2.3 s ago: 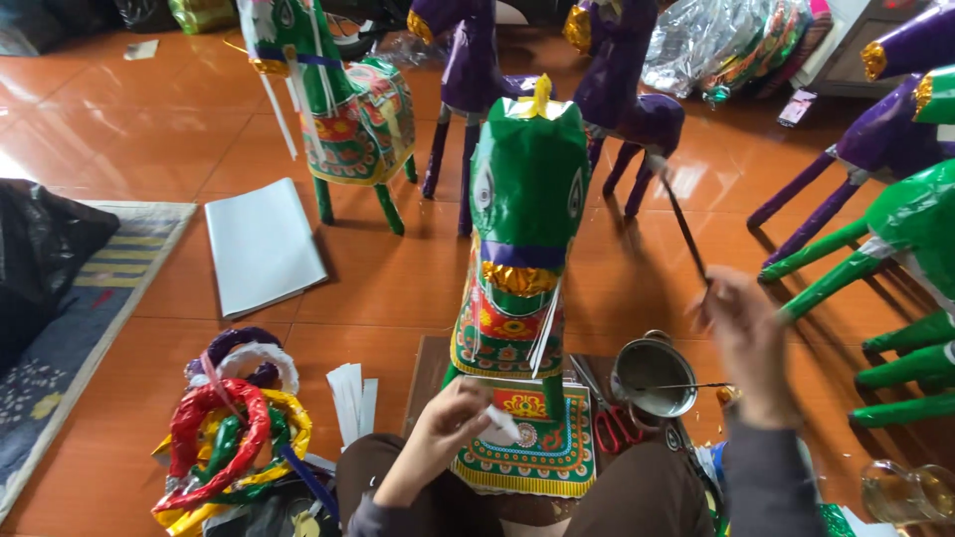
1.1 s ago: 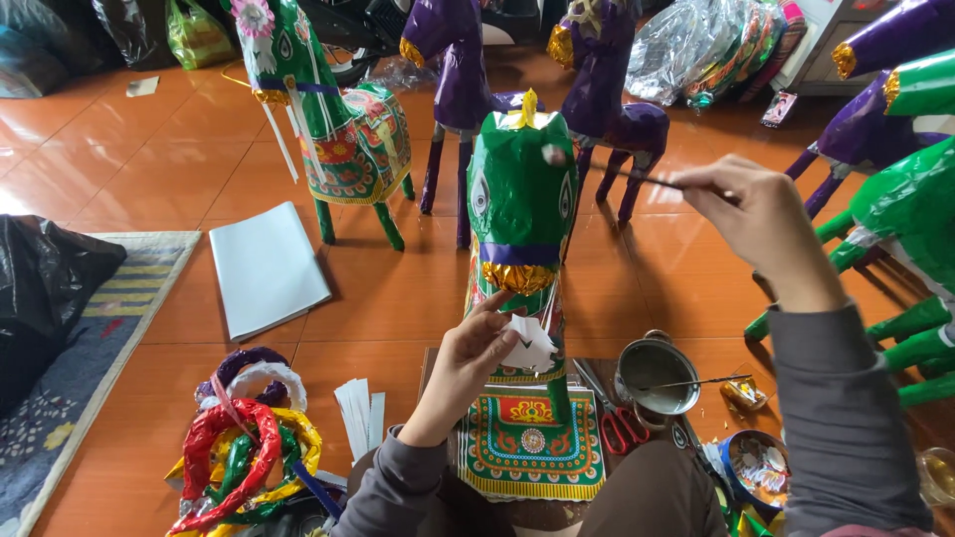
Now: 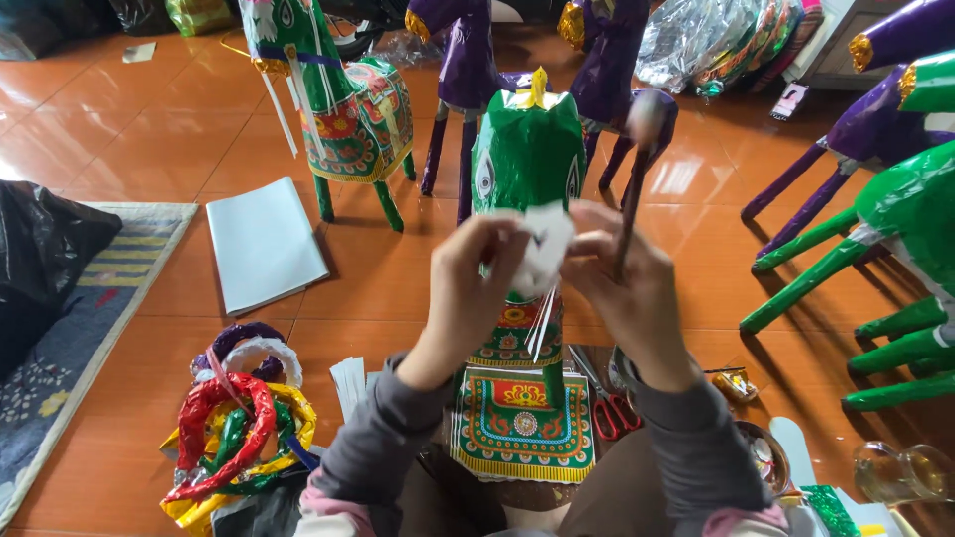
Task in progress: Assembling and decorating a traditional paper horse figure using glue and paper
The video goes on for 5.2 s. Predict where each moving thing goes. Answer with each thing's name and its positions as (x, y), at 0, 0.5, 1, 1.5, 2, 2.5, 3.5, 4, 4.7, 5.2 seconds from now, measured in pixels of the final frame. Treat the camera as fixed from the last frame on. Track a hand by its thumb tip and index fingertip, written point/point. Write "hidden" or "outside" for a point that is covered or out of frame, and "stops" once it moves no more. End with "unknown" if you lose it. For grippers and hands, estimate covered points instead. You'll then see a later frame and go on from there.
long glue brush: (630, 201) (529, 100) (503, 120) (524, 232) (555, 239) (552, 260) (546, 306) (570, 193) (616, 205) (600, 223)
white fringed paper cutout: (542, 249) (524, 170) (526, 167) (528, 163) (530, 165) (527, 167) (529, 167) (532, 159) (540, 167) (543, 181)
left hand: (520, 235)/(523, 234) (527, 142)/(520, 117) (524, 142)/(518, 128) (472, 219)/(511, 195) (478, 217)/(514, 196) (467, 214)/(507, 202) (470, 244)/(509, 214) (500, 204)/(518, 165) (523, 184)/(541, 145) (533, 174)/(566, 150)
right hand: (559, 260)/(568, 223) (543, 164)/(542, 132) (542, 168)/(544, 136) (576, 227)/(547, 210) (577, 230)/(549, 214) (582, 173)/(548, 170) (575, 239)/(541, 220) (603, 157)/(567, 150) (636, 258)/(638, 233) (640, 273)/(621, 255)

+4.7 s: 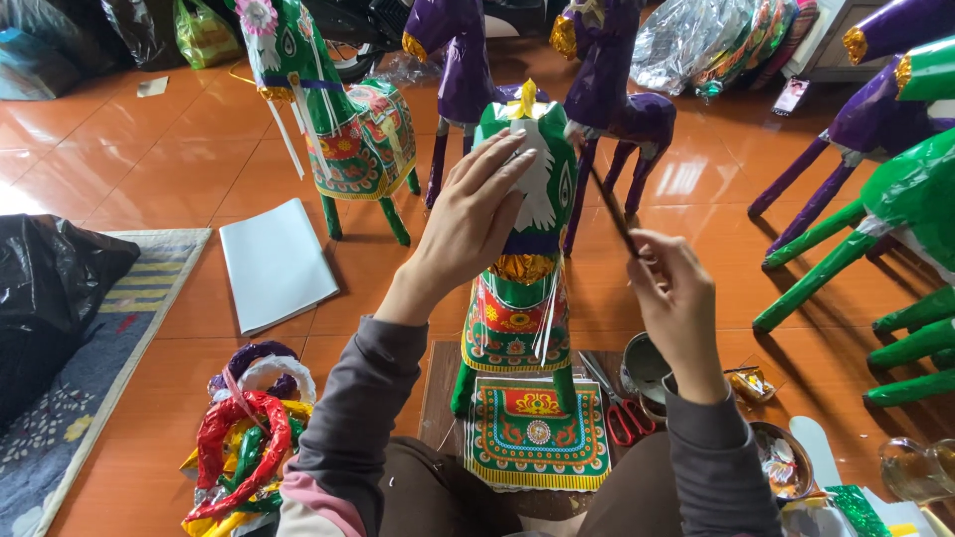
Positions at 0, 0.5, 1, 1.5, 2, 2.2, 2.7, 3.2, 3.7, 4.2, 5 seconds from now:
long glue brush: (612, 209) (594, 227) (635, 234) (628, 246) (522, 146) (542, 140) (513, 228) (488, 232) (698, 221) (693, 403) (681, 400)
white fringed paper cutout: (533, 176) (538, 189) (538, 195) (520, 185) stops
left hand: (516, 193)/(532, 155) (527, 183)/(558, 158) (537, 168)/(550, 165) (506, 159)/(558, 148) (453, 191)/(499, 166) (448, 192)/(493, 162) (451, 250)/(492, 220) (457, 255)/(491, 226) (456, 265)/(475, 245) (442, 420)/(447, 408) (543, 426)/(552, 423)
right hand: (634, 260)/(635, 235) (639, 275)/(619, 258) (668, 282)/(651, 267) (659, 291)/(641, 279) (568, 181)/(552, 167) (575, 182)/(555, 167) (564, 243)/(536, 230) (555, 251)/(519, 221) (652, 270)/(634, 263) (715, 440)/(712, 438) outside

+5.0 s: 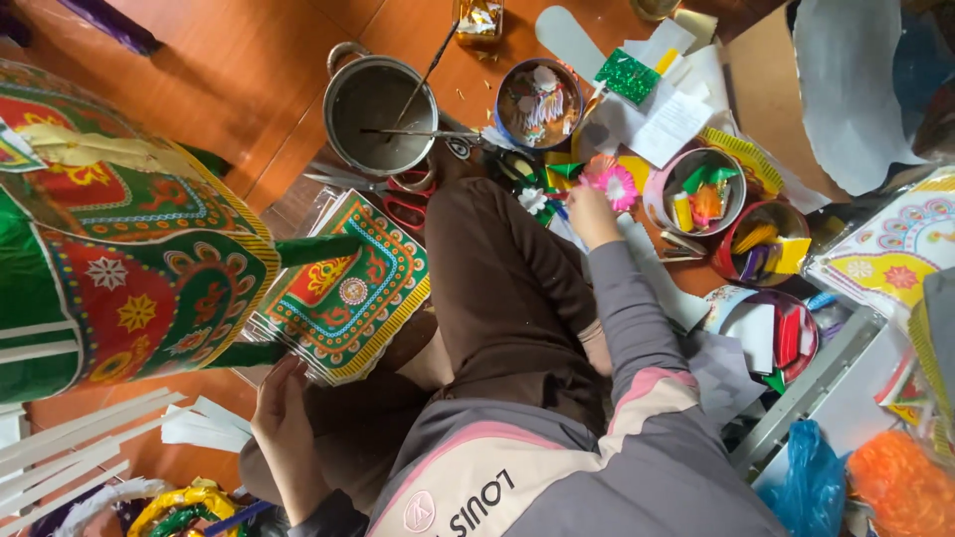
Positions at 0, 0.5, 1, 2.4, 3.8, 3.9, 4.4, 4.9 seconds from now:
green paper horse with yellow mane: (127, 254) (127, 254) (127, 254) (175, 272) (231, 328) (231, 326) (212, 328) (186, 360)
left hand: (286, 382)/(294, 362) outside/(13, 517) outside outside outside outside outside outside
right hand: (573, 203)/(570, 207) (537, 165)/(547, 143) unknown

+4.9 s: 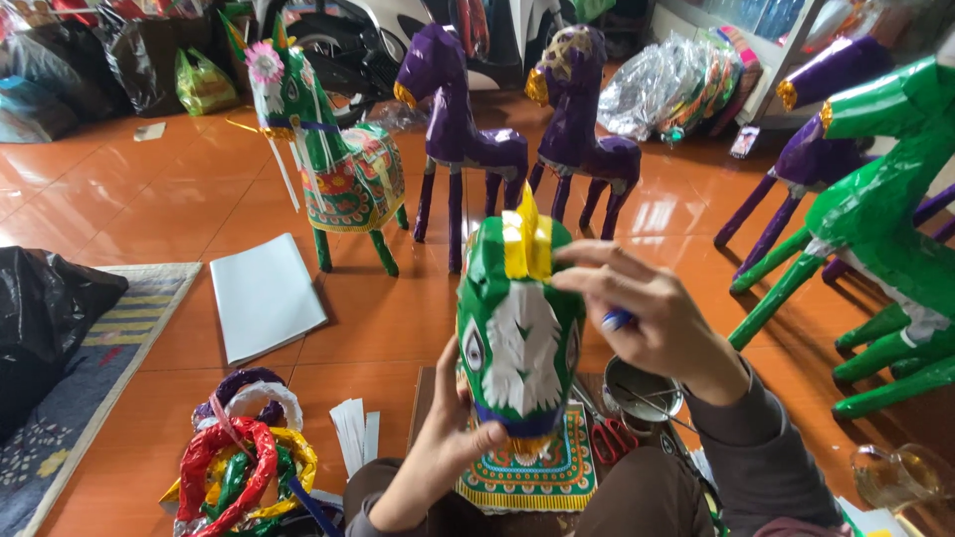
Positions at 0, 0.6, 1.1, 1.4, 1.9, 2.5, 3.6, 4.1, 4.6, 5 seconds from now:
green paper horse with yellow mane: (518, 365) (478, 290) (456, 320) stops
blue pen-shaped tool: (615, 319) (713, 445) outside outside outside outside outside hidden hidden hidden
small green foil ear piece: hidden hidden outside outside (787, 512) (586, 474) (555, 485) (535, 456) (538, 459) (568, 449)
left hand: (500, 424)/(462, 330) (463, 354)/(448, 335) (463, 410)/(460, 409) (541, 436)/(541, 438) (572, 467)/(576, 471) (585, 495)/(590, 500) (542, 486)/(546, 483) (528, 454)/(530, 451) (534, 462)/(535, 458) (558, 461)/(561, 462)
right hand: (598, 291)/(562, 284) (710, 446)/(710, 433) outside/(727, 534) outside (784, 518)/(782, 517) (600, 491)/(599, 482) (566, 472)/(570, 472) (616, 400)/(618, 391) (619, 399)/(612, 386) (588, 451)/(572, 445)

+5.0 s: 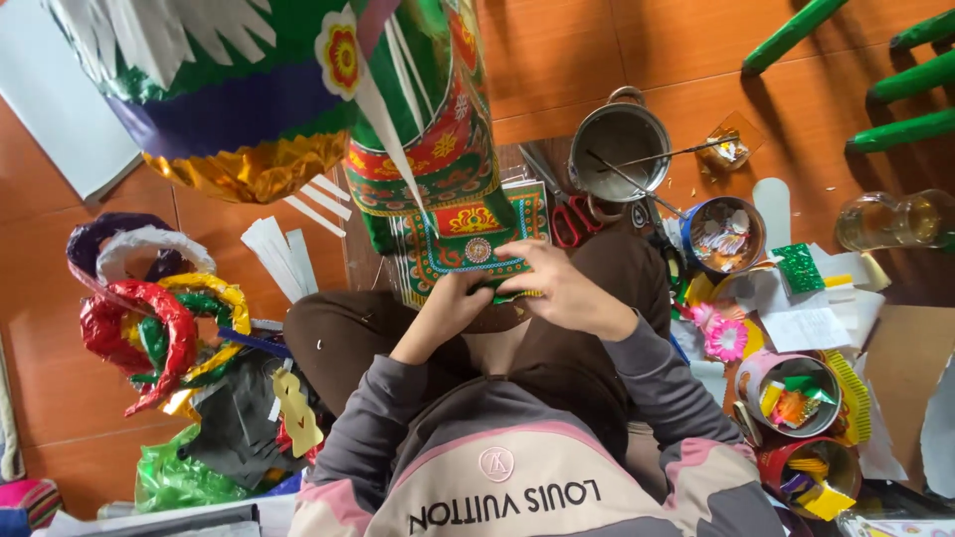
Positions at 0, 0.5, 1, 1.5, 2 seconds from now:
small green foil ear piece: (500, 285) (503, 310) (497, 296) (508, 284) (504, 283)
right hand: (522, 294)/(499, 295) (553, 286)/(558, 285) (732, 172)/(727, 163) (717, 174)/(705, 168) (725, 160)/(718, 164)

